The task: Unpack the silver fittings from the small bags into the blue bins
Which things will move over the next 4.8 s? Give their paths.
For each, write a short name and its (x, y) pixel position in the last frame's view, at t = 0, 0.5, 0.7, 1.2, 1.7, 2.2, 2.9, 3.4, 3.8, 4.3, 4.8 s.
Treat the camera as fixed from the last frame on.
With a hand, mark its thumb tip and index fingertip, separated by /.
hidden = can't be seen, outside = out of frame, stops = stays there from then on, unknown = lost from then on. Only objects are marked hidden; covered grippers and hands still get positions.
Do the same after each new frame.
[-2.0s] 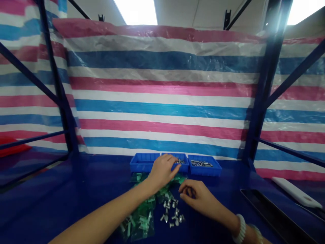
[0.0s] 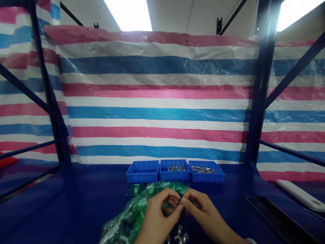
silver fitting: hidden hidden (172, 215) (183, 198) (182, 203) (181, 198) (169, 160) hidden hidden hidden hidden
silver fitting: hidden hidden hidden hidden hidden hidden (179, 214) (183, 208) (183, 201) (183, 198) hidden
left hand: (182, 208)/(182, 206) (177, 170)/(179, 148) (171, 187)/(175, 164) (178, 206)/(180, 188) (185, 204)/(182, 201) (184, 202)/(182, 197) (175, 159)/(177, 157) (171, 187)/(175, 186) (185, 210)/(183, 199) (185, 202)/(184, 199) (180, 173)/(184, 172)
right hand: (180, 199)/(183, 210) (181, 214)/(175, 210) (176, 217)/(175, 214) (181, 197)/(182, 199) (186, 202)/(181, 205) (184, 198)/(184, 201) (185, 212)/(178, 211) (186, 208)/(175, 209) (184, 202)/(185, 203) (182, 196)/(188, 206) (186, 188)/(183, 196)

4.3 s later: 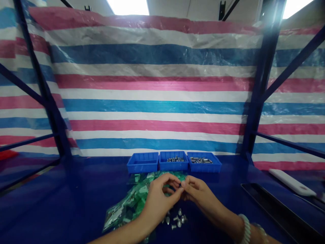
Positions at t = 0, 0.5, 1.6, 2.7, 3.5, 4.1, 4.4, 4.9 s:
silver fitting: hidden (184, 218) (184, 218) (184, 218) (186, 186) (185, 179) hidden hidden
silver fitting: hidden hidden hidden hidden (184, 219) (184, 219) (184, 219) (182, 197)
left hand: (183, 188)/(182, 186) (179, 163)/(182, 162) (188, 196)/(185, 192) (173, 171)/(178, 160) (187, 185)/(185, 183) (186, 182)/(184, 180) (180, 153)/(180, 149) (172, 173)/(174, 168)
right hand: (181, 183)/(186, 192) (185, 175)/(182, 183) (183, 187)/(185, 187) (188, 227)/(179, 217) (187, 186)/(184, 186) (183, 180)/(183, 187) (178, 197)/(176, 192) (185, 199)/(181, 199)

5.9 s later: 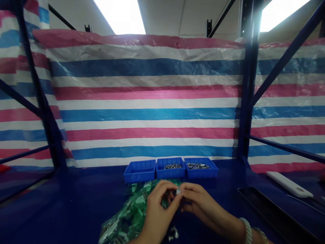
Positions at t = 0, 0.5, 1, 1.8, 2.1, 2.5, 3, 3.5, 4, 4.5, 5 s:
silver fitting: (176, 234) (176, 234) (178, 215) (178, 192) hidden hidden hidden hidden hidden hidden hidden
silver fitting: (171, 238) (171, 238) (171, 238) (171, 238) (171, 238) (171, 238) (171, 238) (171, 238) (171, 238) (171, 238) (177, 199)
left hand: (179, 193)/(180, 194) (171, 161)/(175, 156) (161, 192)/(173, 187) (177, 196)/(178, 195) (174, 170)/(176, 168) (175, 179)/(180, 174) (182, 197)/(179, 196) (178, 191)/(177, 198) (181, 199)/(177, 196) (167, 162)/(168, 158) (170, 194)/(172, 189)
right hand: (179, 190)/(180, 198) (179, 195)/(177, 198) (183, 215)/(177, 215) (178, 191)/(180, 199) (182, 181)/(179, 190) (177, 226)/(173, 227) (176, 200)/(179, 198) (180, 200)/(178, 201) (175, 198)/(176, 199) (176, 223)/(172, 217) (181, 201)/(177, 200)

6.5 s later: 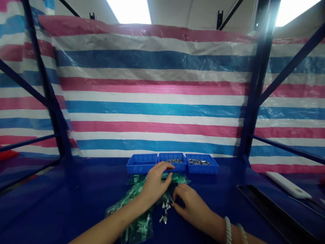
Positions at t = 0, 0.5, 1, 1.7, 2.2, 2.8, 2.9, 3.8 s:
silver fitting: hidden (184, 178) (179, 190) hidden hidden hidden hidden hidden
silver fitting: hidden hidden hidden hidden hidden (178, 197) (179, 197) (180, 184)
left hand: (170, 173)/(176, 170) (177, 188)/(180, 182) (181, 192)/(180, 189) (171, 165)/(174, 161) (160, 192)/(165, 189) (159, 196)/(164, 190) (160, 196)/(163, 190) (181, 179)/(179, 185)
right hand: (178, 203)/(175, 202) (185, 180)/(181, 178) (179, 186)/(182, 192) (180, 191)/(179, 194) (176, 201)/(164, 194) (181, 200)/(177, 199) (182, 199)/(176, 197) (181, 185)/(178, 186)

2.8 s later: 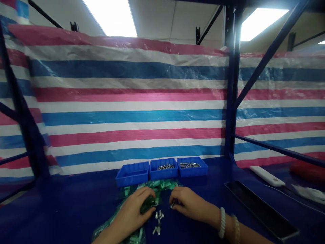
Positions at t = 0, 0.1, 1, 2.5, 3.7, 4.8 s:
silver fitting: (172, 205) (172, 205) (172, 191) hidden hidden hidden
silver fitting: hidden hidden hidden hidden (161, 219) (170, 194)
left hand: (152, 207)/(157, 200) (153, 207)/(156, 201) (172, 186)/(171, 193) (166, 192)/(171, 183) (153, 178)/(159, 176) (174, 199)/(171, 196)
right hand: (175, 208)/(170, 208) (176, 207)/(170, 206) (173, 193)/(170, 194) (174, 189)/(173, 188) (163, 220)/(159, 222) (171, 192)/(172, 196)

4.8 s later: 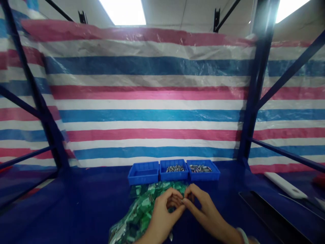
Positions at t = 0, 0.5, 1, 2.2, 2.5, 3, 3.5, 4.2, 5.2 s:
silver fitting: hidden (168, 218) (177, 219) hidden hidden hidden hidden hidden hidden
silver fitting: hidden (173, 219) (173, 219) (183, 201) (185, 197) (184, 200) hidden hidden hidden
silver fitting: hidden hidden hidden (171, 226) (171, 226) (171, 226) (171, 226) (187, 199) (185, 199)
left hand: (187, 206)/(184, 204) (175, 166)/(176, 157) (171, 192)/(176, 185) (168, 173)/(175, 163) (176, 206)/(186, 192) (185, 204)/(186, 203) (173, 160)/(173, 151) (180, 195)/(179, 191) (189, 205)/(185, 200)
right hand: (184, 199)/(185, 203) (181, 202)/(181, 206) (180, 214)/(176, 222) (187, 221)/(181, 225) (187, 198)/(185, 196) (184, 196)/(187, 205) (181, 218)/(176, 217) (182, 203)/(183, 201) (185, 197)/(187, 206)

